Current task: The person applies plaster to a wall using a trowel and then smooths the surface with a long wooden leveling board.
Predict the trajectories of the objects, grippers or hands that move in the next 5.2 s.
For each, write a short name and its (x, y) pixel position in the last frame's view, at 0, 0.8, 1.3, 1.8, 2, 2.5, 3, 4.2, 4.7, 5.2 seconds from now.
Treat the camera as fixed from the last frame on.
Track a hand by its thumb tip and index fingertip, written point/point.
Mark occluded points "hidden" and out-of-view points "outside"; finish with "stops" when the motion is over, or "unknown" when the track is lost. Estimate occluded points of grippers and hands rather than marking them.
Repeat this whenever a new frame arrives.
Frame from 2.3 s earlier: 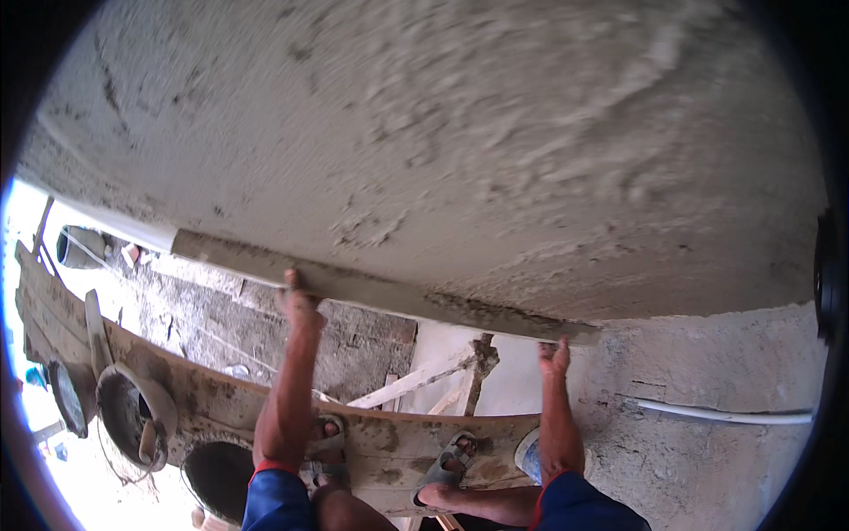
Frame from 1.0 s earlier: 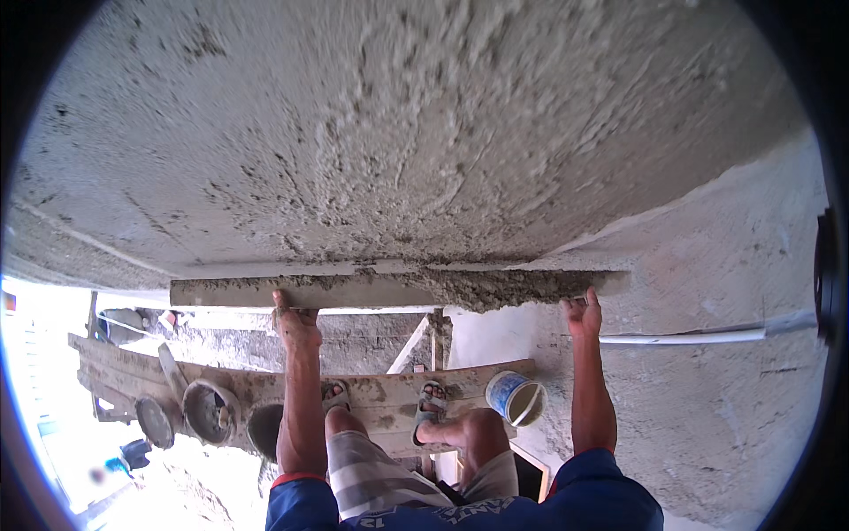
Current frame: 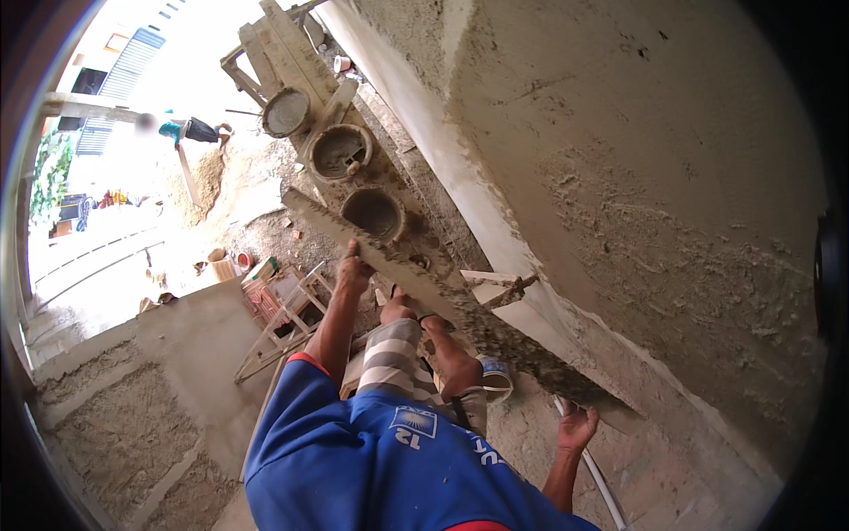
long wooden leveling board: (448, 304) (259, 296) (230, 292) (243, 285) (231, 277) (248, 276) (441, 233) (491, 206) (508, 213) (505, 201)
left hand: (350, 240)/(366, 240) (157, 366)/(156, 356) (223, 312)/(210, 310) (258, 277)/(237, 273) (231, 284)/(207, 278) (180, 298)/(163, 241) (415, 186)/(425, 173) (461, 160)/(462, 162) (495, 181)/(494, 180) (469, 138)/(469, 140)
right hand: (593, 407)/(591, 388) (370, 235)/(364, 233) (399, 237)/(403, 238) (508, 264)/(507, 260) (498, 285)/(496, 280) (490, 306)/(472, 311) (526, 360)/(519, 348) (533, 281)/(529, 275) (565, 324)/(563, 316) (548, 289)/(545, 281)

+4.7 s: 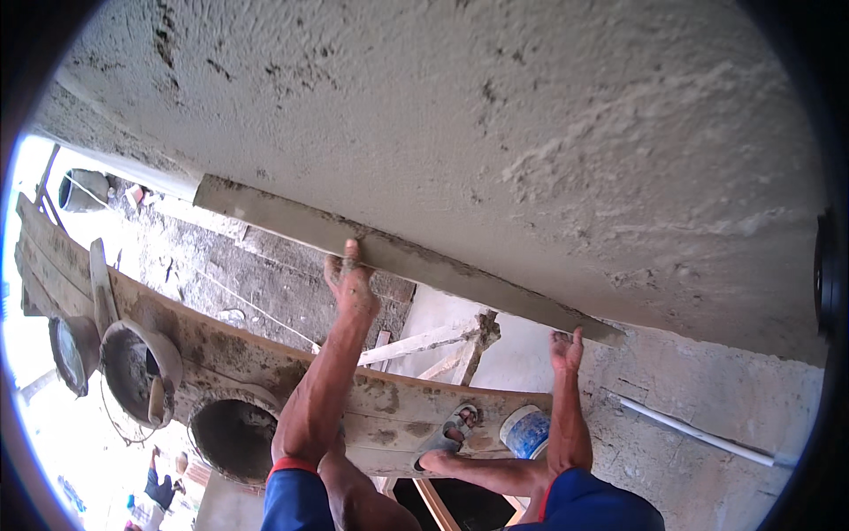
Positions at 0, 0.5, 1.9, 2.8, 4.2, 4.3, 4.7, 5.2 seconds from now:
long wooden leveling board: (405, 260) (389, 253) (513, 281) (798, 338) hidden hidden hidden hidden
left hand: (349, 241)/(345, 234) (250, 203)/(259, 202) (174, 138)/(207, 120) unknown
right hand: (580, 327)/(570, 319) (535, 311)/(520, 301) (629, 327)/(601, 319) (770, 369)/(763, 366) outside outside outside outside

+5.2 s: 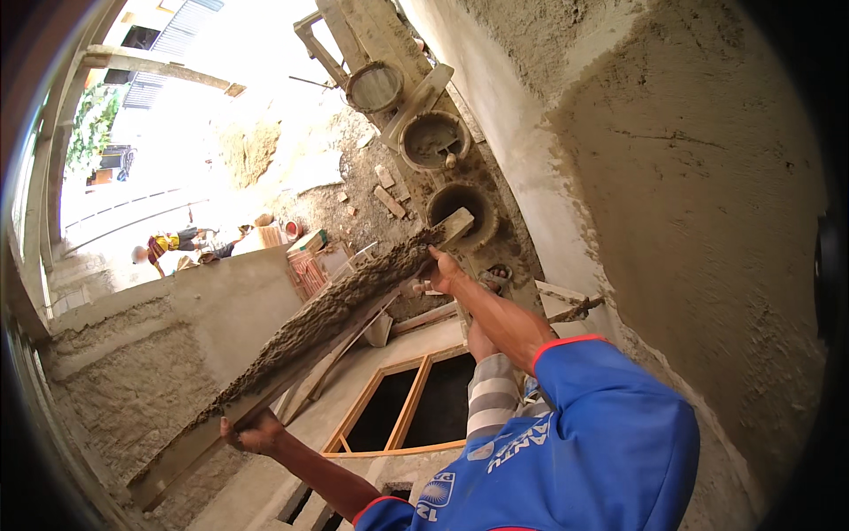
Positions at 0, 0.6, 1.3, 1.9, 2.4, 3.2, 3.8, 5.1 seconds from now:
long wooden leveling board: (325, 327) (343, 321) (510, 462) (578, 267) (589, 216) (679, 289) (680, 264) (781, 347)
left hand: (225, 419)/(218, 399) (373, 307)/(362, 302) outside/(384, 479) (581, 210)/(595, 195) (552, 117)/(555, 113) (640, 136)/(646, 143) (623, 73)/(621, 69) (721, 51)/(729, 70)
right hand: (431, 244)/(418, 251) (567, 265)/(565, 269) (565, 323)/(556, 318) (603, 399)/(601, 384) (610, 305)/(607, 298) (681, 400)/(678, 392) (689, 355)/(685, 352) (756, 475)/(742, 456)

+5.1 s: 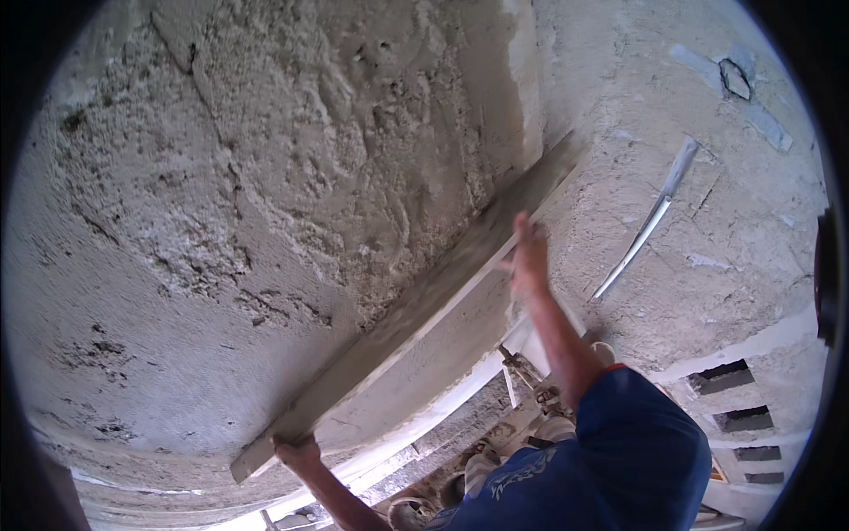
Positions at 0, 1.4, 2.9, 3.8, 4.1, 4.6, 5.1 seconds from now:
long wooden leveling board: (414, 316) (301, 134) outside outside outside outside (439, 476)
left hand: (272, 430)/(278, 415) (117, 342)/(131, 301) unknown
right hand: (524, 210)/(526, 222) outside (483, 505)/(487, 513) (479, 413)/(484, 411) (498, 405)/(502, 404) (518, 418)/(523, 417) (566, 344)/(550, 351)

